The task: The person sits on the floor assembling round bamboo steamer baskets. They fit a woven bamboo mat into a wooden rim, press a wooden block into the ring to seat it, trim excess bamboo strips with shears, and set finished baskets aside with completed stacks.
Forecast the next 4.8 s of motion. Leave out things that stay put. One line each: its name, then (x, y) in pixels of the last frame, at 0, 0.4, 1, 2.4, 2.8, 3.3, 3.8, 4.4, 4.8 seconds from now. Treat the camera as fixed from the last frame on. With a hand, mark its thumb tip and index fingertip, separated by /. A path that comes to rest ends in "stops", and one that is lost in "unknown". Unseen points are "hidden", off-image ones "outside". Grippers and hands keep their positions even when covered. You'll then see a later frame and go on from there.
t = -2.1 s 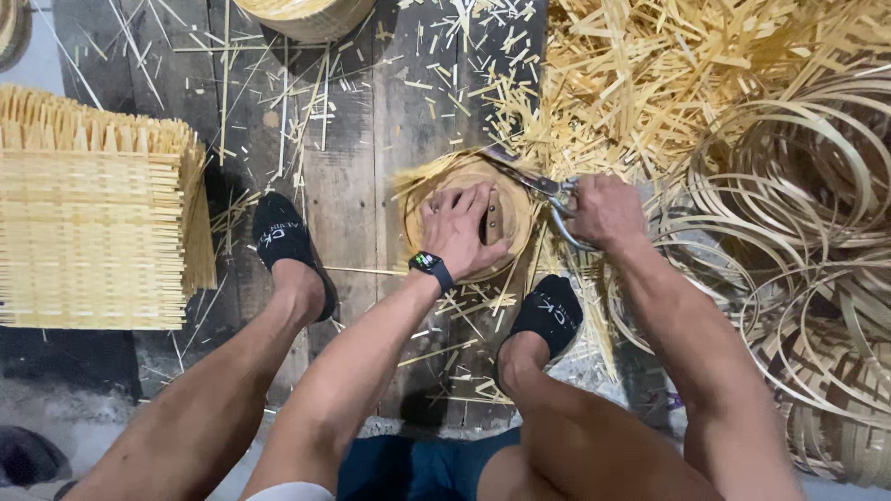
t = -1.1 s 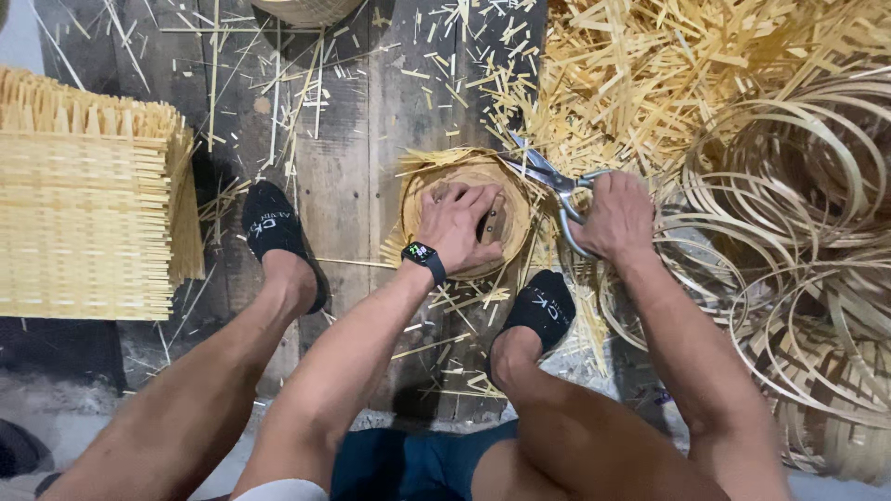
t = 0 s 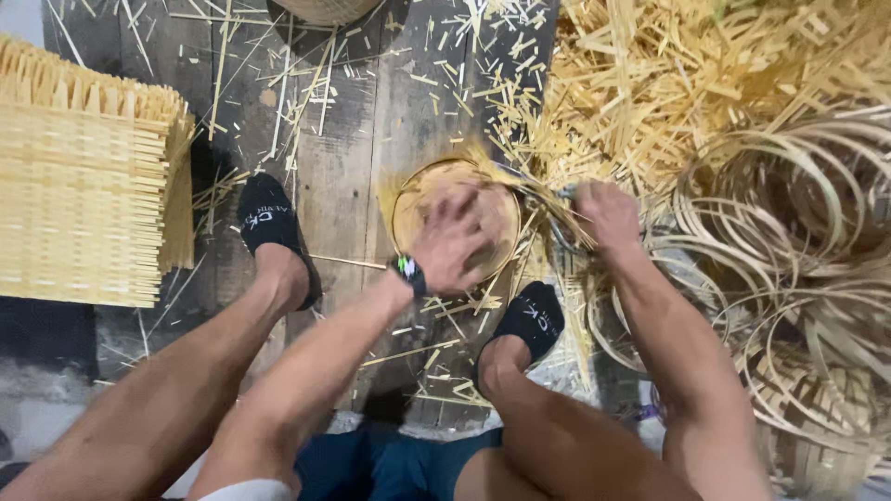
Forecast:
metal shears: (557, 203) (564, 200) (540, 193) (547, 188) (532, 186) (692, 215) (678, 116) (585, 180) (585, 180)
wooden press disc with block handle: (455, 223) (464, 219) (466, 222) (456, 220) (459, 225) (451, 208) (447, 210) (461, 238) (463, 241)
left hand: (487, 266)/(495, 229) (497, 250)/(481, 177) (472, 276)/(511, 201) (457, 274)/(489, 227) (471, 270)/(487, 251) (489, 218)/(464, 180) (481, 229)/(457, 182) (476, 163)/(464, 160) (484, 171)/(472, 161)
right hand: (570, 205)/(581, 193) (591, 203)/(596, 204) (558, 207)/(583, 195) (566, 213)/(583, 189) (551, 215)/(571, 180) (672, 230)/(706, 237) (654, 113)/(671, 123) (525, 209)/(533, 201) (515, 209)/(522, 214)

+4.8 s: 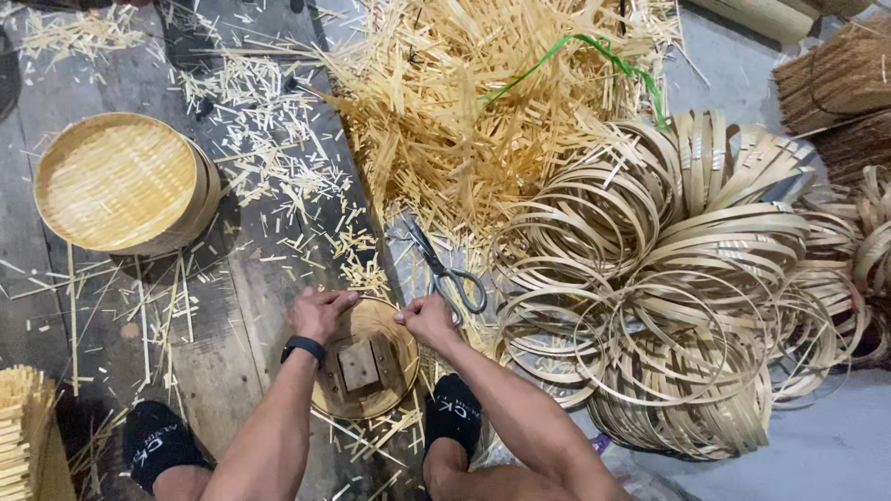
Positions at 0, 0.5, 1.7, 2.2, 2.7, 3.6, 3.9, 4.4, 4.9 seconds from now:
wooden press disc with block handle: (361, 360) (358, 362) (361, 333) (363, 340) (395, 339) (435, 335) (440, 327) (433, 333) (444, 334)
round woven bamboo basket: (359, 358) (357, 361) (350, 322) (353, 328) (334, 332) (312, 335) (309, 327) (311, 320) (99, 174)
left hand: (356, 294)/(345, 290) (307, 351)/(299, 354) (323, 375)/(311, 347) (326, 323)/(329, 313) (265, 319)/(281, 339) (249, 328)/(261, 321) (271, 400)/(291, 383) (288, 405)/(306, 370) (156, 221)/(160, 199)
right hand: (393, 313)/(403, 314) (398, 331)/(404, 335) (381, 340)/(405, 304) (372, 355)/(392, 313) (429, 333)/(406, 312) (463, 342)/(456, 311) (469, 336)/(464, 306) (464, 341)/(456, 312) (471, 339)/(469, 311)

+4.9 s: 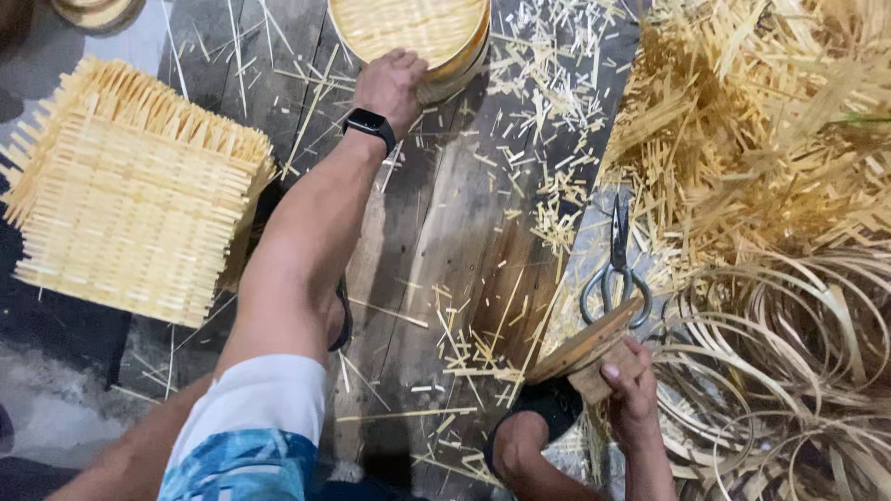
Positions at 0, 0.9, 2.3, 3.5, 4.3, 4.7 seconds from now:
wooden press disc with block handle: (588, 345) (514, 270) hidden hidden hidden hidden
round woven bamboo basket: (409, 14) (414, 59) stops
square woven bamboo mat: (132, 216) (132, 216) (500, 283) (500, 301) stops
thin bamboo rim hoop: hidden hidden hidden hidden outside (587, 308)
left hand: (411, 82)/(425, 63) (472, 237)/(473, 225) (443, 253)/(417, 228) (444, 255)/(422, 225) (549, 301)/(524, 375) (445, 222)/(482, 241)
right hand: (613, 370)/(621, 338) (576, 289)/(555, 273) (554, 301)/(556, 286) (823, 468)/(863, 455) (568, 406)/(588, 402) (813, 312)/(722, 291)

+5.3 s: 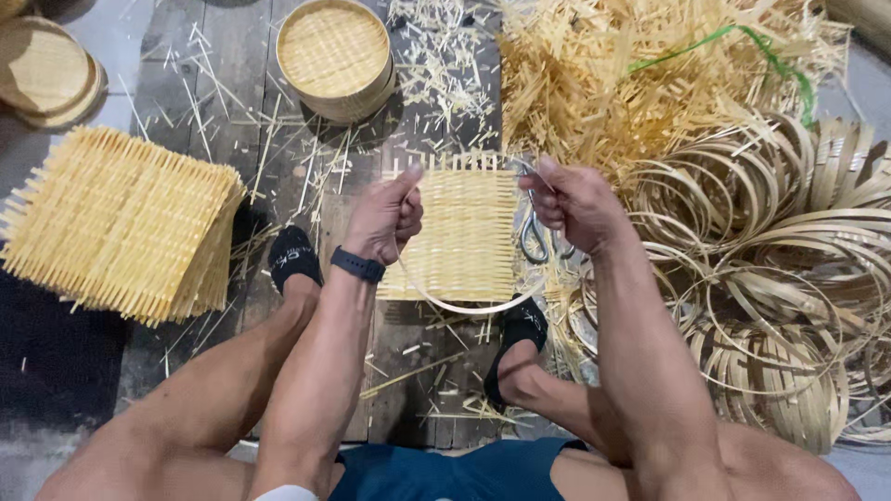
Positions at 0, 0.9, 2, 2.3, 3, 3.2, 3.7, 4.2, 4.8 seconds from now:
thin bamboo rim hoop: (469, 234) (456, 206) (445, 241) (448, 241) (455, 240) (455, 234) (448, 239) stops
left hand: (412, 167)/(403, 198) (379, 174)/(390, 190) (391, 241)/(385, 232) (396, 237)/(389, 232) (448, 190)/(446, 181) (446, 185)/(446, 184) (443, 182)/(438, 193) (448, 181)/(436, 197) (443, 179)/(439, 188)
right hand: (547, 167)/(529, 193) (527, 192)/(520, 194) (501, 231)/(504, 226) (503, 233)/(506, 229) (421, 300)/(427, 247) (418, 304)/(420, 255) (462, 187)/(459, 186) (475, 191)/(479, 217) (511, 160)/(527, 184)

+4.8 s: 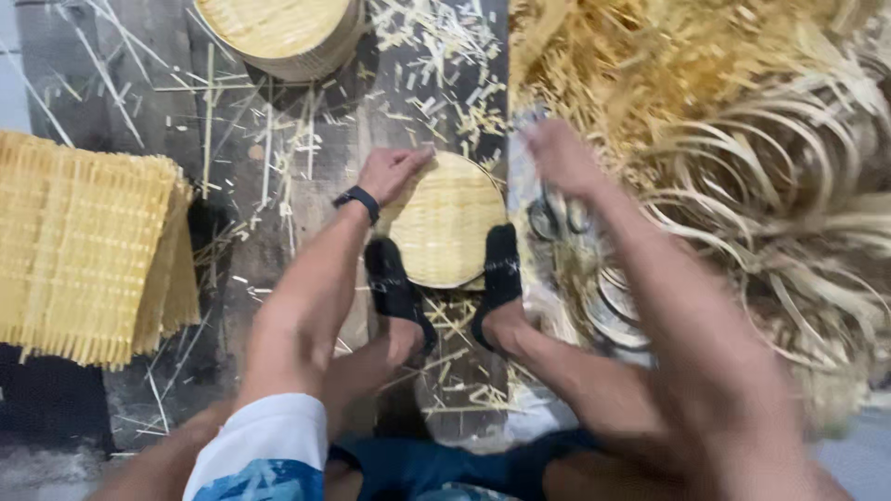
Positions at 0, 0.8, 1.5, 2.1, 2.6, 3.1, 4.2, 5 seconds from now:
metal shears: (550, 206) (547, 182) (548, 221) (545, 256) (530, 221) (530, 217) (518, 195) (525, 202)
wooden press disc with block handle: hidden (419, 223) (427, 222) (438, 221) (463, 231) (459, 233) (450, 226) (450, 226)
square woven bamboo mat: (445, 220) (428, 214) (433, 225) (438, 226) (462, 232) (453, 238) (446, 223) (447, 223)
thin bamboo rim hoop: (443, 220) (417, 226) (427, 222) (437, 221) (460, 232) (456, 233) (449, 226) (449, 226)
left hand: (434, 148)/(430, 154) (458, 234)/(389, 186) (462, 254)/(430, 187) (472, 246)/(441, 186) (490, 264)/(469, 198) (475, 270)/(480, 206) (480, 263)/(476, 201) (485, 244)/(462, 186)
right hand: (520, 121)/(540, 148) (541, 219)/(560, 199) (530, 244)/(534, 247) (530, 270)/(550, 261) (540, 246)/(570, 222) (549, 233)/(560, 225) (534, 217)/(557, 206) (541, 203)/(550, 192)

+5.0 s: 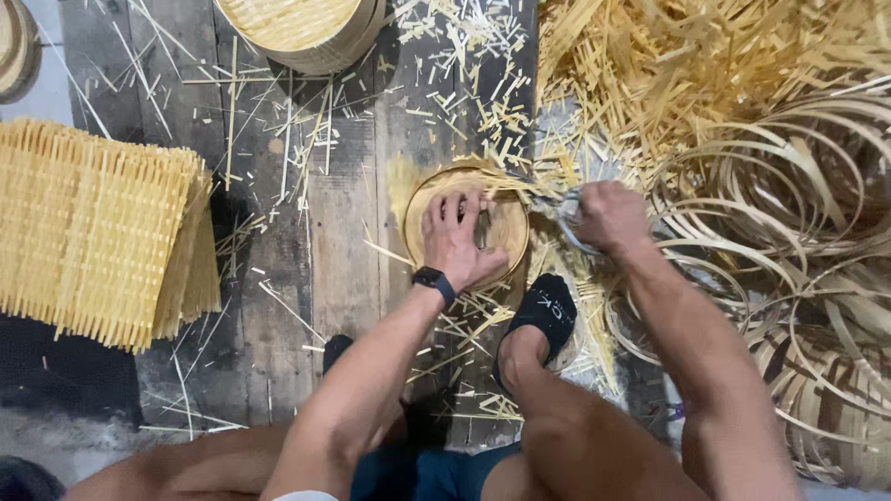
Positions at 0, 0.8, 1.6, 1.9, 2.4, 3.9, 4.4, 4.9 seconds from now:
metal shears: (553, 205) (548, 200) (554, 199) (558, 211) (575, 171) (597, 189) stops
wooden press disc with block handle: (468, 228) (462, 229) (464, 230) (464, 235) (460, 237) (457, 259) (459, 239) (456, 231)
square woven bamboo mat: (465, 225) (461, 226) (464, 230) (464, 235) (460, 237) (457, 259) (459, 239) (456, 231)
thin bamboo rim hoop: (466, 228) (461, 229) (464, 230) (464, 235) (460, 237) (457, 259) (459, 239) (456, 231)
left hand: (504, 249)/(482, 187) (503, 227)/(451, 184) (498, 262)/(492, 196) (480, 278)/(503, 226) (471, 282)/(497, 244) (413, 228)/(403, 226) (419, 265)/(421, 267) (444, 274)/(442, 268)
right hand: (569, 207)/(581, 195) (584, 207)/(582, 195) (576, 206)/(589, 193) (568, 199)/(574, 193) (590, 186)/(592, 180) (511, 250)/(517, 256) (505, 268)/(505, 276) (489, 266)/(487, 266)

